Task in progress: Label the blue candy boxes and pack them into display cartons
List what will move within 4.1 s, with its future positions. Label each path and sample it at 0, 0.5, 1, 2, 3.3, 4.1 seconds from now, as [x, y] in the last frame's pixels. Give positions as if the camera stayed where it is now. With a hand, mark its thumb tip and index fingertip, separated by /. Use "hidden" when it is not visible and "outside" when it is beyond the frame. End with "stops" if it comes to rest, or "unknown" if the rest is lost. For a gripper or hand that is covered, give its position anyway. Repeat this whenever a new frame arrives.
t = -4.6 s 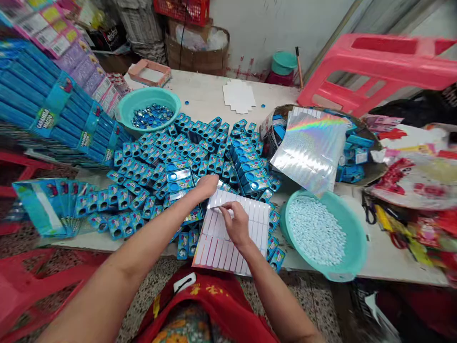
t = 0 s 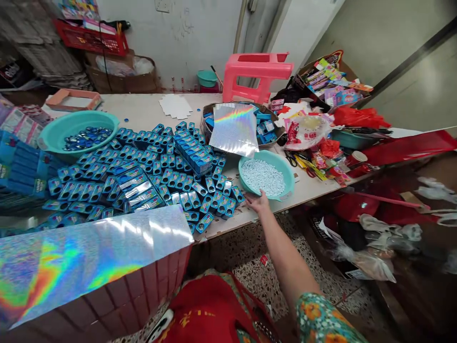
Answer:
holographic sticker sheet: hidden hidden [153, 284] [157, 286] [166, 284] [164, 282]
right hand: [260, 189]/[251, 189] [196, 236]/[214, 224] [205, 238]/[198, 238] [191, 249]/[195, 243] [183, 257]/[190, 248] [180, 259]/[180, 249]

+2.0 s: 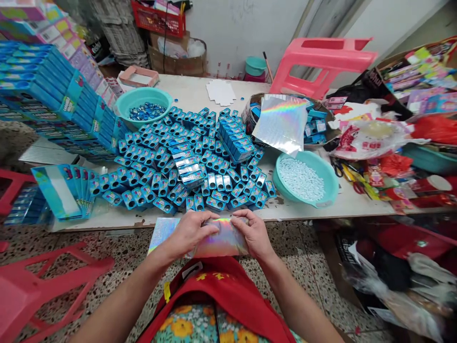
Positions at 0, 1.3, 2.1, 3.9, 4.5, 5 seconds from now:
holographic sticker sheet: [204, 238] [214, 238] [211, 236] [172, 261] [187, 251] [212, 211]
left hand: [218, 227]/[223, 222] [216, 229]/[215, 229] [202, 228]/[201, 233] [113, 307]/[121, 293] [147, 255]/[150, 261] [172, 201]/[172, 212]
right hand: [233, 220]/[234, 216] [226, 223]/[231, 219] [221, 225]/[221, 217] [136, 282]/[152, 273] [173, 240]/[180, 245] [228, 192]/[226, 188]

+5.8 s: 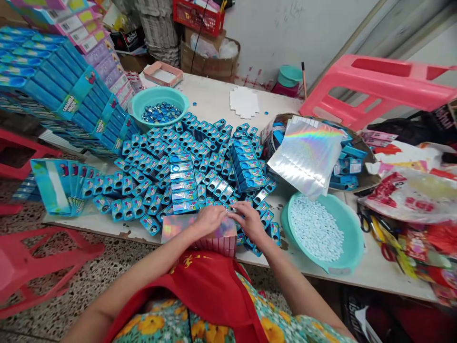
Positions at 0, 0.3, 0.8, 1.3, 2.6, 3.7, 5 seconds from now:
small holographic label: hidden hidden [228, 211] [228, 205] [174, 168] [179, 168] [179, 168]
small holographic label: hidden hidden hidden hidden hidden [228, 214] [178, 179]
left hand: [226, 212]/[223, 220] [225, 209]/[222, 218] [223, 207]/[221, 215] [227, 203]/[230, 207] [166, 171]/[167, 167] [220, 212]/[219, 217] [172, 177]/[179, 179]
right hand: [229, 215]/[227, 210] [231, 218]/[226, 208] [231, 222]/[228, 218] [231, 200]/[235, 203] [179, 165]/[183, 169] [227, 216]/[226, 209] [186, 176]/[192, 180]

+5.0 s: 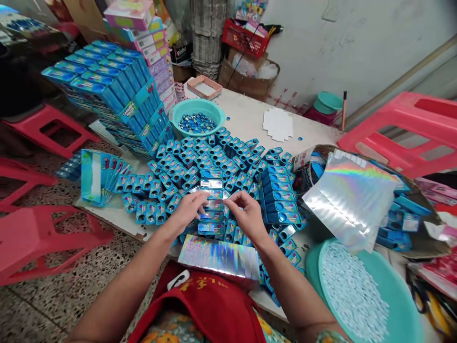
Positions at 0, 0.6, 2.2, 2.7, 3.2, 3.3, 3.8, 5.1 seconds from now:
holographic sticker sheet: [219, 259] [219, 259] [219, 259] [219, 259] [219, 259] [219, 259] [219, 259] [223, 250]
stack of blue candy boxes: [211, 203] [212, 205] [213, 190] [212, 152] stops
stack of blue candy boxes: [278, 195] [278, 195] [278, 195] [278, 195] [280, 192] [276, 190] [255, 192] [255, 192]
small holographic label: [216, 200] [208, 178] hidden hidden hidden hidden hidden hidden
left hand: [210, 196]/[213, 198] [201, 176]/[203, 174] [205, 177]/[204, 169] [211, 146]/[202, 135] [278, 186]/[267, 178] [274, 186]/[264, 177] [235, 210]/[233, 207] [237, 233]/[234, 241]
right hand: [226, 201]/[231, 205] [213, 176]/[217, 179] [220, 180]/[222, 169] [248, 154]/[250, 143] [292, 193]/[283, 188] [288, 194]/[281, 187] [269, 228]/[271, 223] [250, 253]/[248, 255]

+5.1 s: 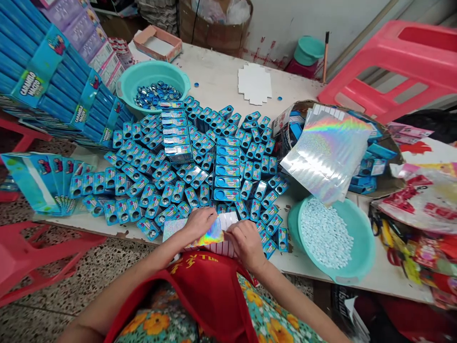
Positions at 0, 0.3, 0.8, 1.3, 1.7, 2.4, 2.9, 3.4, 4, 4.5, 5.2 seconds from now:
small holographic label: hidden [233, 222] [223, 206] [225, 193] [223, 194] [226, 193] [226, 193] hidden hidden hidden hidden
small holographic label: hidden hidden hidden hidden hidden hidden [222, 227] [223, 196] [225, 182] stops
left hand: [216, 214]/[215, 222] [220, 219]/[224, 214] [216, 209]/[218, 212] [213, 191]/[214, 191] [207, 200]/[211, 199] [213, 218]/[213, 223] [209, 214]/[209, 219] [220, 201]/[221, 206] [211, 185]/[213, 182] [206, 220]/[202, 218] [205, 215]/[205, 222]
right hand: [229, 231]/[227, 233] [237, 225]/[238, 230] [231, 203]/[231, 207] [230, 192]/[231, 194] [230, 191]/[239, 188] [221, 227]/[219, 217] [223, 229]/[223, 231] [228, 196]/[230, 200] [232, 179]/[237, 174] [237, 202]/[239, 198] [214, 232]/[209, 226]

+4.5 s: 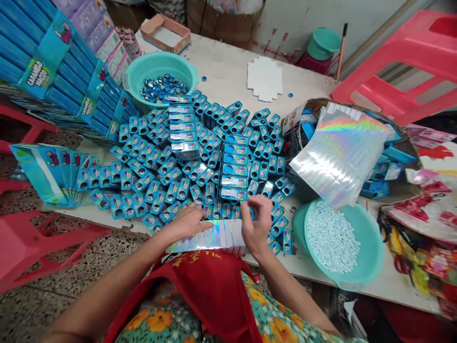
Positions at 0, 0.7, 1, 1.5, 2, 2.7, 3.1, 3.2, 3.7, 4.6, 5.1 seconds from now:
small holographic label: hidden hidden [220, 232] [227, 193] [232, 168] stops
small holographic label: hidden hidden hidden hidden hidden hidden hidden [211, 226] [225, 206] [233, 157] [235, 160]
left hand: [211, 220]/[207, 218] [210, 215]/[210, 222] [208, 213]/[208, 220] [223, 194]/[224, 198] [221, 170]/[222, 167] [205, 219]/[204, 224] [205, 216]/[205, 221] [204, 215]/[205, 220] [222, 208]/[220, 213] [217, 169]/[221, 166] [199, 224]/[199, 223]
right hand: [245, 204]/[247, 199] [218, 232]/[214, 226] [223, 232]/[223, 235] [233, 190]/[234, 194] [237, 167]/[243, 163] [215, 228]/[212, 218] [213, 233]/[209, 229] [213, 233]/[210, 233] [231, 201]/[231, 205] [244, 157]/[248, 153] [214, 220]/[210, 216]

